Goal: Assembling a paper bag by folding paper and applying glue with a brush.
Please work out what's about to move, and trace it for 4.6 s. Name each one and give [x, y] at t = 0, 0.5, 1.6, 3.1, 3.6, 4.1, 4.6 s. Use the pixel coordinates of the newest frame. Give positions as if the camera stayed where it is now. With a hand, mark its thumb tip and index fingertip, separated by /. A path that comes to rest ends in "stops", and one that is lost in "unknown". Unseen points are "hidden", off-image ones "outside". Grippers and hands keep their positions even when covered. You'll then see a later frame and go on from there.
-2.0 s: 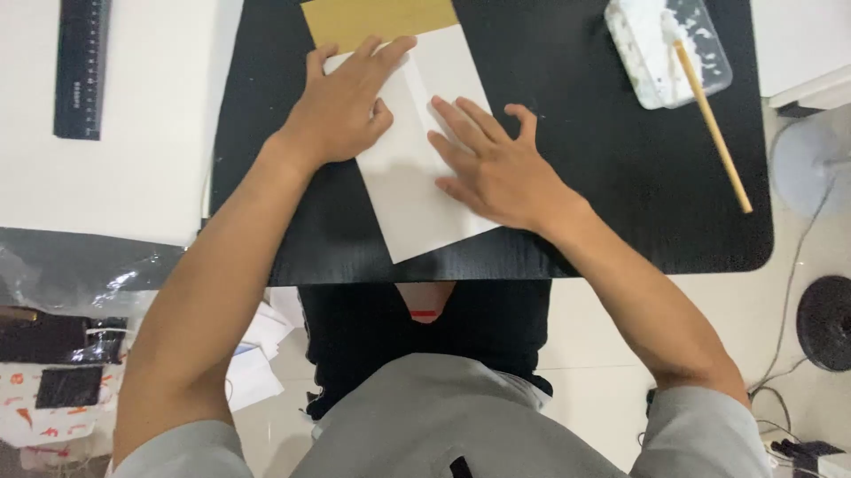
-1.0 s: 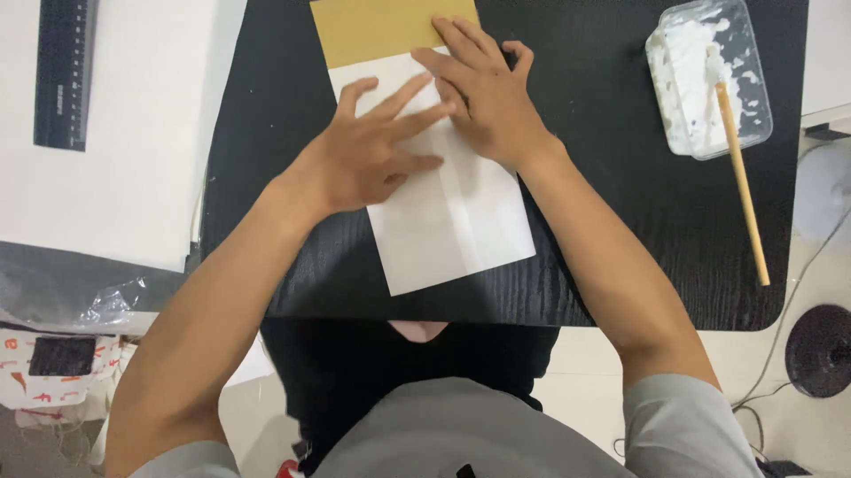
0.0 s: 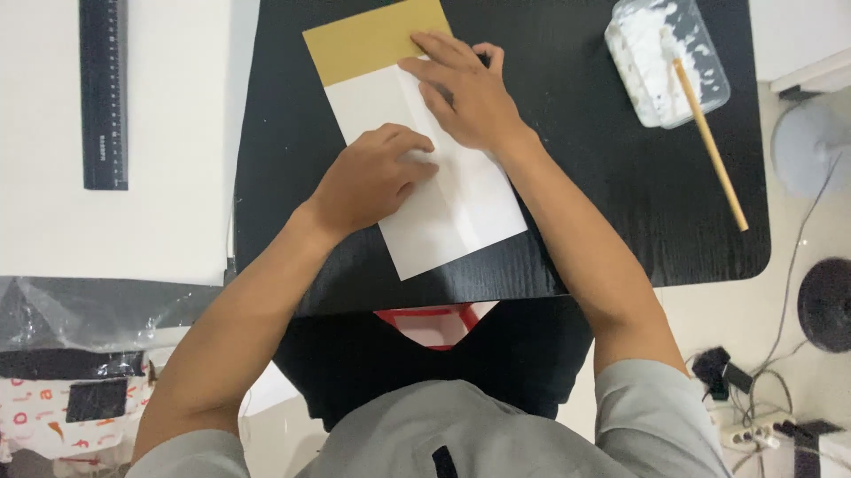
white and gold paper bag: [415, 133] [408, 110] [386, 87] stops
left hand: [417, 172]/[431, 172] [401, 177]/[410, 170] [437, 314]/[448, 289] [419, 341]/[397, 318] [261, 447]/[262, 398] [288, 200]/[290, 181] [310, 219]/[305, 187]
right hand: [428, 86]/[405, 66] [424, 72]/[406, 42] [458, 99]/[461, 66] [444, 79]/[447, 65] [447, 85]/[447, 76] unknown

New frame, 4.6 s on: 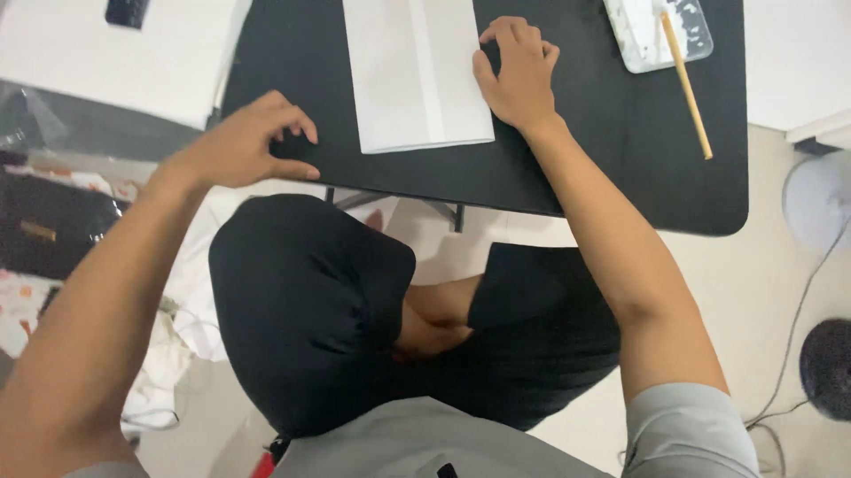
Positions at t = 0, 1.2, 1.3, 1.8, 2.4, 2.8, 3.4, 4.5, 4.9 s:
white and gold paper bag: [415, 56] [415, 56] [415, 56] [415, 56] [415, 56] [415, 56] [415, 56] [406, 83] [409, 80]
left hand: [313, 178]/[310, 144] [315, 113]/[310, 115] [313, 113]/[309, 117] [158, 196]/[172, 209] [192, 268]/[195, 266] [165, 255]/[172, 256] [124, 228]/[139, 239] [363, 101]/[369, 94] [363, 100]/[375, 94]
right hand: [481, 57]/[484, 39] [463, 61]/[467, 40] [461, 59]/[467, 42] [451, 68]/[465, 44] [454, 59]/[463, 36] [463, 63]/[468, 39] [461, 74]/[470, 47] [451, 79]/[439, 60] [412, 41]/[395, 9]

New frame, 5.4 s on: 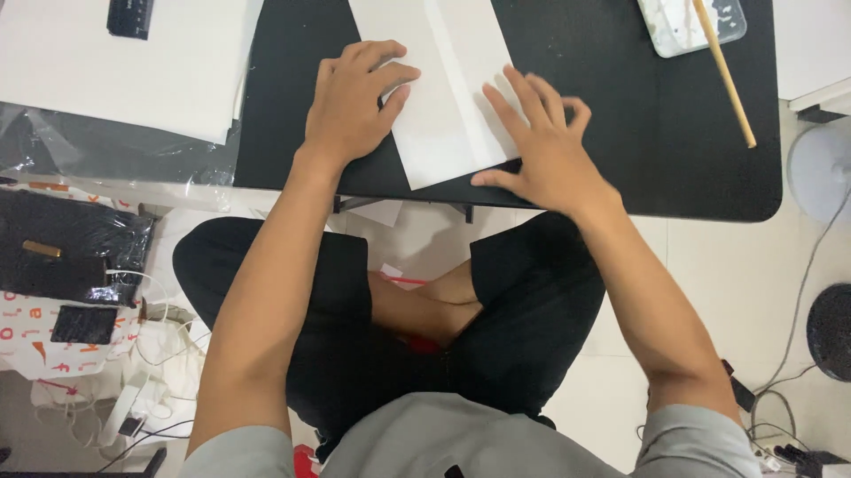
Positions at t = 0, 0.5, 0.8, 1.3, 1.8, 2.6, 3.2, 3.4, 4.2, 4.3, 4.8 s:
left hand: [402, 91]/[414, 79] [399, 87]/[411, 74] [400, 86]/[409, 76] [406, 91]/[412, 82] [419, 99]/[416, 86] [429, 118]/[421, 97] [425, 112]/[419, 93] [425, 109]/[419, 99] [414, 101]/[410, 102] [413, 99]/[410, 101] [404, 97]/[412, 83]
right hand: [472, 179]/[488, 91] [492, 195]/[505, 161] [474, 193]/[498, 148] [450, 181]/[485, 139] [436, 194]/[475, 184] [449, 167]/[471, 135] [538, 82]/[504, 63] [526, 98]/[510, 79] [520, 89]/[520, 76] [520, 88]/[522, 81] [515, 92]/[519, 85]

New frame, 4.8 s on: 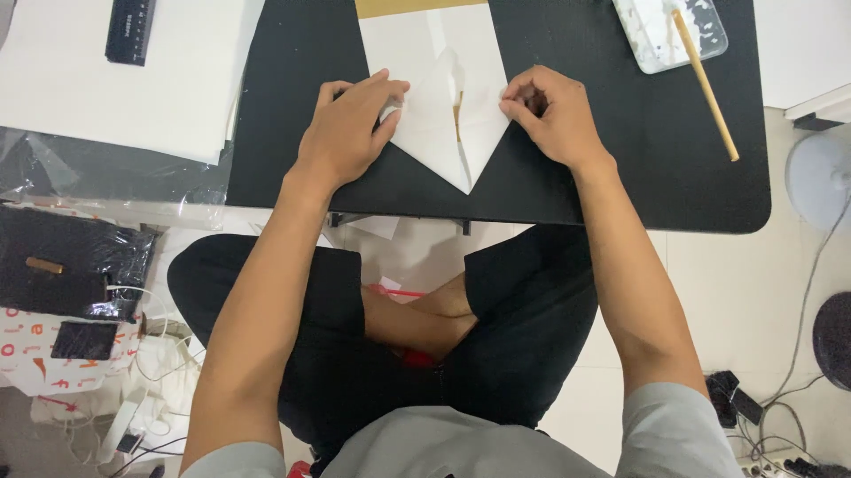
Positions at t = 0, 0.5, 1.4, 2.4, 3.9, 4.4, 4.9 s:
right hand: [504, 106]/[508, 99] [504, 108]/[506, 96] [480, 78]/[476, 61] [468, 61]/[472, 49] [505, 180]/[483, 170] [502, 184]/[480, 178] [402, 178]/[403, 129]

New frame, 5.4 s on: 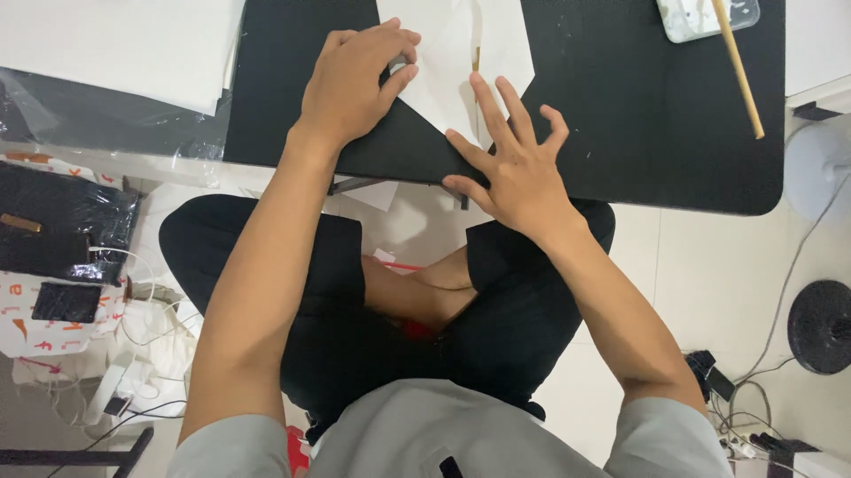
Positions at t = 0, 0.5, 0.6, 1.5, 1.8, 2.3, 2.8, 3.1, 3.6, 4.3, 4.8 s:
left hand: [409, 69]/[409, 66] [408, 68]/[411, 63] [407, 69]/[411, 63] [409, 79]/[408, 79] [408, 78]/[408, 79] [410, 77]/[407, 78] [414, 83]/[407, 85] stops
right hand: [441, 177]/[448, 134] [471, 185]/[473, 155] [497, 151]/[488, 117] [491, 44]/outside [472, 21]/outside [471, 6]/outside [434, 66]/[431, 59] [438, 62]/[437, 54] [460, 35]/[469, 17] [473, 10]/outside outside

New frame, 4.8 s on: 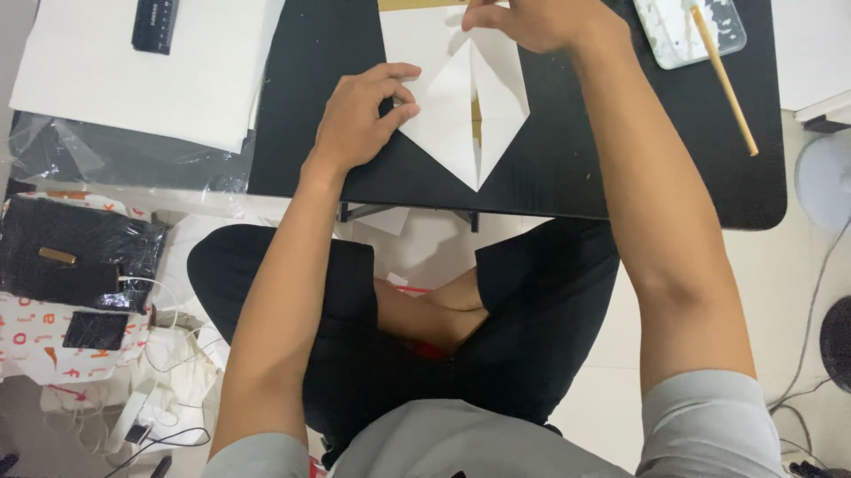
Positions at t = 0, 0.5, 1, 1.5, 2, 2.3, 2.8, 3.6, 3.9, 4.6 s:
left hand: [410, 109]/[408, 114] [403, 109]/[408, 86] [433, 79]/[429, 83] [448, 61]/[447, 66] [460, 53]/[452, 57] [472, 49]/[462, 54] [474, 51]/[462, 59] [416, 107]/[419, 75] [415, 101]/[421, 73] [427, 82]/[422, 80]
right hand: [480, 18]/[476, 18] [507, 98]/[511, 87] [500, 105]/[504, 90] [499, 106]/[504, 85] [500, 105]/[503, 83] [499, 105]/[502, 84] [499, 106]/[503, 84] [497, 108]/[503, 82] [498, 104]/[504, 83] [500, 99]/[499, 83]

